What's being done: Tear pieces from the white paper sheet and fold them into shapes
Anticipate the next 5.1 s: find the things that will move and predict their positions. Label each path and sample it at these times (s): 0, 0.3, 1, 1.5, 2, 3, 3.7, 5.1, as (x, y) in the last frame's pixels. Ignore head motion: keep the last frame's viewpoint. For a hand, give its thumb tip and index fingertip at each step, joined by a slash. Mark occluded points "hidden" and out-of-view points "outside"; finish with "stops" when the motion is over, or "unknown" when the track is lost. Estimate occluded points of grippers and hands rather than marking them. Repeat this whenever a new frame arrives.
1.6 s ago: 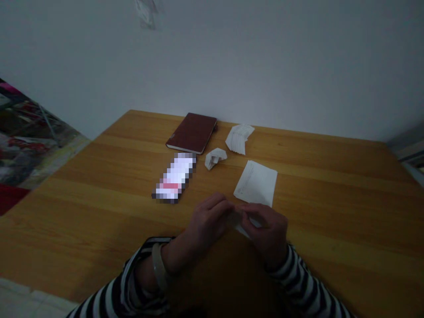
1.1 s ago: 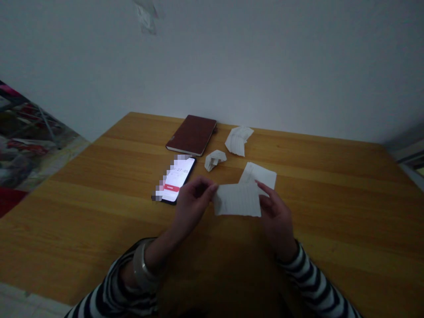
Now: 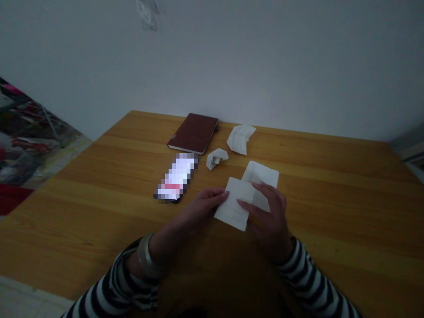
small torn piece of white lined paper: (235, 203) (238, 207) (245, 199) (247, 200) (247, 201) (248, 224) (248, 219) (233, 206)
left hand: (232, 194)/(238, 196) (236, 205)/(241, 193) (242, 203)/(246, 201) (240, 198)/(246, 204) (239, 199)/(245, 207) (247, 212)/(247, 225) (250, 214)/(242, 230) (235, 198)/(240, 208)
right hand: (245, 214)/(240, 203) (252, 211)/(245, 211) (252, 205)/(256, 217) (251, 205)/(260, 221) (251, 206)/(259, 221) (248, 210)/(245, 216) (256, 208)/(251, 215) (246, 213)/(240, 196)

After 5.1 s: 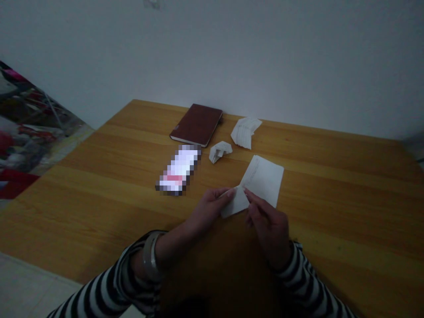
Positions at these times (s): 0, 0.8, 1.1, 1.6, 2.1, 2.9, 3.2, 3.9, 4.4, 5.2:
small torn piece of white lined paper: (235, 201) (236, 204) (235, 205) (239, 217) (244, 209) (244, 211) (244, 212) (244, 212) (243, 214) (243, 216)
left hand: (237, 193)/(243, 203) (242, 195)/(240, 203) (241, 197)/(232, 200) (242, 197)/(242, 202) (243, 202)/(233, 209) (241, 201)/(234, 205) (241, 202)/(234, 206) (238, 201)/(232, 205) (237, 201)/(233, 205) (245, 205)/(242, 207)
right hand: (248, 207)/(243, 191) (259, 201)/(254, 190) (247, 210)/(240, 192) (243, 208)/(239, 198) (248, 207)/(244, 196) (255, 202)/(245, 204) (257, 206)/(243, 204) (262, 201)/(245, 202) (251, 206)/(241, 205) (250, 207)/(242, 208)

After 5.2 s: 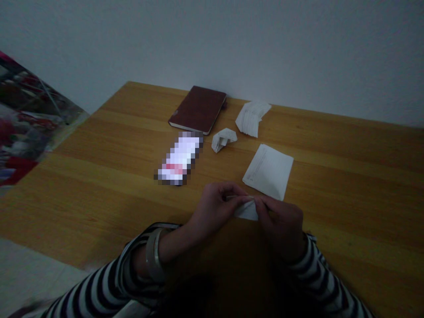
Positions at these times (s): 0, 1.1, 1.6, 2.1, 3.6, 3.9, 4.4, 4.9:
small torn piece of white lined paper: (248, 209) (252, 200) (256, 203) (255, 202) (252, 203) (250, 202) (255, 193) (246, 199)
left hand: (251, 198)/(248, 200) (245, 192)/(253, 185) (255, 198)/(263, 189) (256, 201)/(264, 201) (246, 199)/(242, 210) (247, 192)/(246, 202) (247, 187)/(256, 185) (249, 195)/(254, 205)
right hand: (257, 200)/(248, 201) (260, 193)/(257, 209) (261, 197)/(260, 214) (261, 197)/(261, 215) (251, 201)/(250, 196) (248, 204)/(250, 186) (257, 210)/(250, 203) (250, 200)/(252, 205)

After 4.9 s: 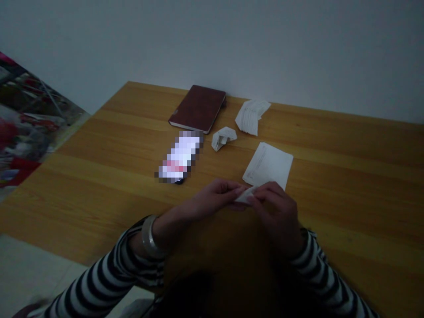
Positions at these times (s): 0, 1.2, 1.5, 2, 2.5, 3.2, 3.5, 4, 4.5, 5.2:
small torn piece of white lined paper: (246, 196) (255, 191) (257, 192) (254, 188) (251, 188) (252, 186) (255, 187) (250, 198) (247, 209) (248, 204)
left hand: (249, 192)/(255, 202) (247, 188)/(254, 187) (246, 188)/(254, 188) (243, 181)/(251, 180) (237, 179)/(229, 160) (244, 191)/(250, 174) (250, 195)/(248, 201) (247, 194)/(254, 187) (249, 202)/(252, 204) (251, 202)/(252, 205)
right hand: (250, 197)/(252, 203) (256, 192)/(266, 193) (244, 197)/(245, 202) (255, 197)/(242, 201) (252, 197)/(240, 199) (256, 193)/(248, 181) (257, 192)/(256, 199) (260, 198)/(255, 192) (254, 205)/(245, 199) (255, 196)/(252, 200)

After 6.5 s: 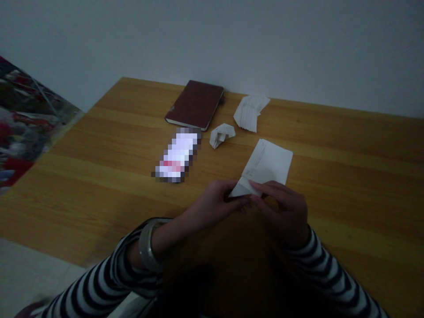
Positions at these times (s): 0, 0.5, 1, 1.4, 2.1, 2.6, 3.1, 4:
left hand: (255, 205)/(255, 200) (239, 188)/(246, 176) (249, 193)/(246, 195) (248, 185)/(238, 179) (248, 189)/(241, 175) (245, 179)/(251, 194) (248, 188)/(244, 189) (239, 178)/(240, 181)
right hand: (254, 197)/(251, 184) (259, 200)/(251, 192) (257, 195)/(259, 199) (254, 186)/(260, 189) (245, 191)/(246, 174) (253, 190)/(245, 175) (257, 193)/(244, 171) (251, 191)/(248, 176)

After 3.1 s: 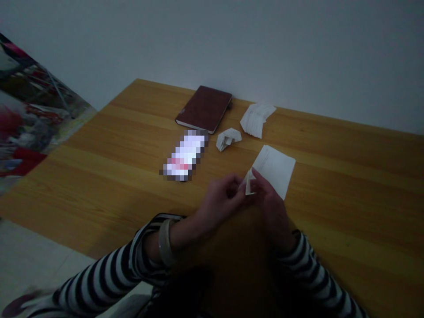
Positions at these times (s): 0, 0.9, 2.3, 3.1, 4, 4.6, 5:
small torn piece of white lined paper: (248, 183) (248, 188) (261, 196) (261, 192) (253, 186) (253, 190) (253, 190)
left hand: (252, 190)/(248, 191) (244, 180)/(244, 183) (258, 210)/(265, 198) (248, 200)/(245, 203) (251, 190)/(253, 179) (250, 191)/(250, 183) (254, 193)/(252, 176)
right hand: (261, 195)/(248, 174) (254, 194)/(251, 180) (262, 195)/(256, 205) (266, 192)/(261, 193) (253, 202)/(254, 178) (261, 190)/(256, 186) (254, 191)/(255, 178)

